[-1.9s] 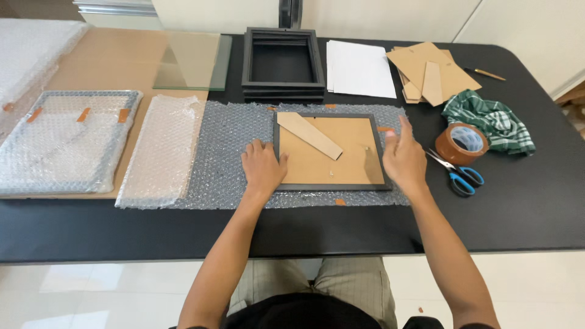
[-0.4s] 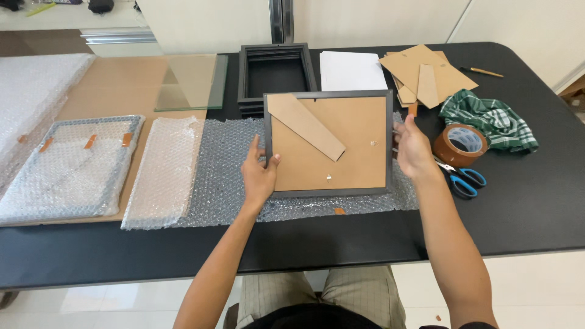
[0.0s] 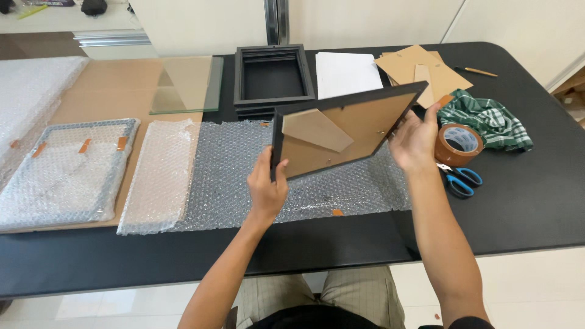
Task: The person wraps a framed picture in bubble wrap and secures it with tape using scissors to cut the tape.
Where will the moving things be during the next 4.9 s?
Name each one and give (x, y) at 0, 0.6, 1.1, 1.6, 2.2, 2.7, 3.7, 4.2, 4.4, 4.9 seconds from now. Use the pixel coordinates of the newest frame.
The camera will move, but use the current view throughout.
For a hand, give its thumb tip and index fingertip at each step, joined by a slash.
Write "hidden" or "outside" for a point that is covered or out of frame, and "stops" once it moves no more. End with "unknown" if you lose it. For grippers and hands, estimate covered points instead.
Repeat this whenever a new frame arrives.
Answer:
black framed picture: (340, 133) (333, 169) (324, 163) (327, 156) (326, 159) (327, 163) stops
small piece of brown tape: (444, 101) (423, 109) (399, 131) (390, 128) (383, 127) (383, 126) (371, 141) (413, 139) (406, 145) (393, 126)
left hand: (286, 161)/(274, 146) (288, 182)/(289, 185) (280, 164)/(279, 170) (284, 154)/(284, 154) (267, 155)/(278, 152) (260, 168)/(281, 156) (292, 163)/(284, 144) (346, 173)/(338, 147) (352, 182)/(344, 156) (376, 173)/(369, 151)
right hand: (444, 102)/(393, 98) (421, 115)/(377, 116) (393, 128)/(367, 133) (391, 132)/(381, 130) (384, 128)/(376, 133) (383, 128)/(374, 135) (374, 145)/(379, 131) (416, 143)/(428, 134) (410, 149)/(424, 137) (395, 129)/(393, 127)

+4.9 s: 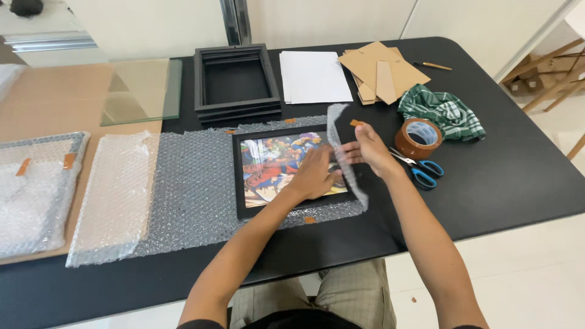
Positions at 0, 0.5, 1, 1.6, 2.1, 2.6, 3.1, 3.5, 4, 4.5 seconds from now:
bubble wrap sheet: (225, 187) (222, 185) (221, 180) (225, 183) (250, 159) (317, 162) (312, 165) (315, 165) (313, 166) (310, 167)
small piece of brown tape: (356, 123) (346, 127) (313, 138) (168, 175) (232, 110) (390, 94) (362, 118) (335, 134) (334, 137) (344, 126)
left hand: (343, 172)/(336, 150) (318, 187)/(324, 183) (285, 174)/(283, 164) (144, 201)/(142, 200) (248, 194)/(233, 182) (255, 177)/(249, 165) (261, 182)/(257, 171) (256, 180)/(246, 165) (249, 173)/(231, 161) (253, 178)/(235, 158)
right hand: (358, 126)/(357, 124) (351, 129)/(340, 127) (315, 143)/(313, 136) (166, 179)/(165, 175) (234, 116)/(228, 126) (387, 99)/(381, 114) (367, 119)/(373, 117) (336, 135)/(334, 136) (332, 140)/(344, 134) (347, 127)/(360, 127)

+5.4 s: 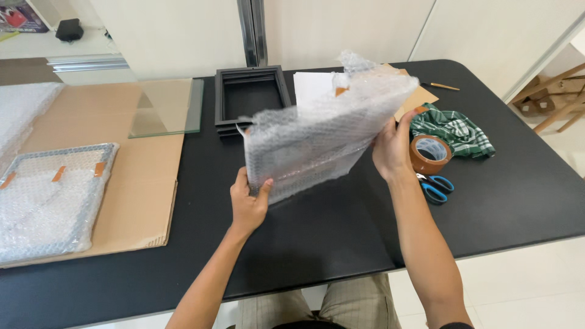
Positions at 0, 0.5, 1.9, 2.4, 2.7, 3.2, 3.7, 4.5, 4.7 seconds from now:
black framed picture: (320, 142) (330, 186) (308, 190) (306, 188) (305, 194) stops
bubble wrap sheet: (320, 135) (339, 182) (310, 192) (308, 192) (308, 194) (314, 192) (319, 194) (315, 195) (310, 195)
small piece of brown tape: (421, 109) hidden hidden hidden hidden hidden hidden (385, 140) (369, 144)
left hand: (270, 179)/(263, 173) (289, 205)/(294, 210) (251, 184)/(263, 175) (303, 225)/(308, 218) (309, 216)/(314, 208) (364, 193)/(383, 172) (367, 196)/(361, 188) (329, 161)/(336, 155) (336, 161)/(318, 145)
right hand: (420, 110)/(376, 95) (412, 119)/(370, 113) (358, 177)/(357, 155) (355, 166)/(349, 154) (355, 164)/(354, 146) (379, 144)/(403, 130) (419, 149)/(421, 150) (390, 140)/(369, 138) (371, 146)/(345, 147)

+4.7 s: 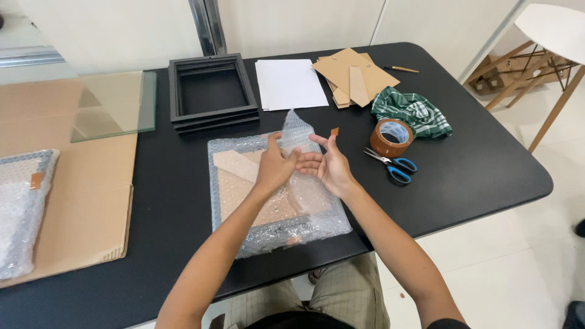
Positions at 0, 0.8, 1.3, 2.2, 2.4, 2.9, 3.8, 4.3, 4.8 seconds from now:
small piece of brown tape: (335, 132) (300, 159) (271, 141) (269, 143) (273, 147) (272, 140) (275, 172) (269, 176) (271, 175)
left hand: (302, 152)/(283, 136) (296, 219)/(293, 210) (293, 189)/(293, 183) (262, 146)/(261, 148) (264, 148)/(264, 151) (282, 196)/(282, 180) (280, 191)/(269, 154) (273, 189)/(272, 167) (269, 183)/(272, 175)
right hand: (336, 134)/(311, 136) (303, 162)/(300, 155) (276, 142)/(274, 137) (283, 129)/(276, 144) (278, 144)/(275, 146) (280, 139)/(277, 141) (286, 169)/(282, 170) (282, 174)/(278, 176) (282, 172)/(279, 177)

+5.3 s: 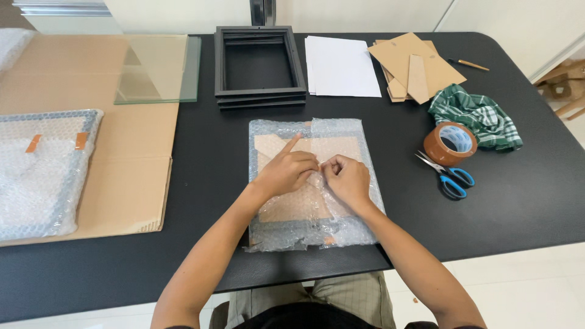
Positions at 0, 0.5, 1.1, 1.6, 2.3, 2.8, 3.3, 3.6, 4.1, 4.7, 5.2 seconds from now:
small piece of brown tape: hidden hidden hidden hidden hidden (335, 172) (333, 179) (328, 177) (332, 185) (332, 189) (329, 191)
left hand: (313, 173)/(316, 172) (312, 176)/(313, 175) (299, 171)/(307, 161) (298, 176)/(311, 160) (325, 176)/(341, 158) (318, 179)/(341, 174) (318, 179)/(339, 185) (315, 177)/(337, 180) (316, 183)/(335, 189) (314, 190)/(338, 194) (315, 192)/(336, 196)
right hand: (326, 168)/(325, 170) (325, 176)/(319, 172) (325, 185)/(315, 178) (310, 213)/(306, 175) (341, 153)/(342, 132) (341, 156)/(326, 152) (337, 174)/(330, 172) (332, 181)/(330, 170) (336, 180)/(330, 179) (331, 185)/(330, 183) (329, 186)/(328, 185)

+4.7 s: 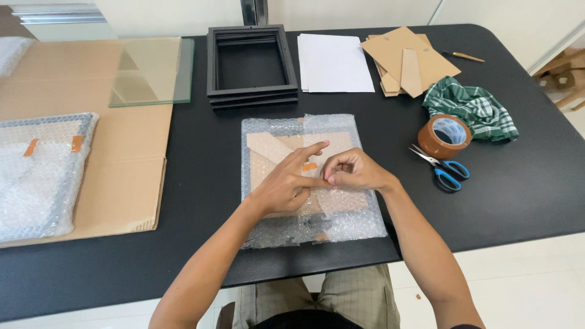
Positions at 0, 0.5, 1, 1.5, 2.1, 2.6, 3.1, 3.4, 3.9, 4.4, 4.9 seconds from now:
brown tape roll: (444, 136) (444, 136) (444, 136) (444, 136) (444, 136) (444, 136) (444, 136) (444, 136) (451, 132) (443, 127) (365, 120)
small piece of brown tape: (326, 185) (324, 186) (312, 165) (308, 164) (305, 167) (307, 170) (310, 168) (310, 168) (310, 168) (310, 168) hidden
left hand: (306, 185)/(330, 188) (307, 187)/(328, 190) (309, 180)/(311, 162) (315, 184)/(306, 158) (313, 186)/(304, 158) (318, 198)/(303, 151) (293, 172)/(276, 144) (287, 177)/(273, 147) (407, 166)/(409, 135) (459, 154)/(447, 106) (379, 143)/(370, 97)
right hand: (324, 180)/(323, 177) (322, 181)/(320, 180) (318, 162)/(316, 162) (311, 167)/(311, 167) (310, 167)/(308, 170) (311, 173)/(307, 171) (308, 176)/(301, 152) (308, 178)/(302, 153) (437, 150)/(437, 137) (455, 140)/(460, 130) (382, 134)/(386, 121)

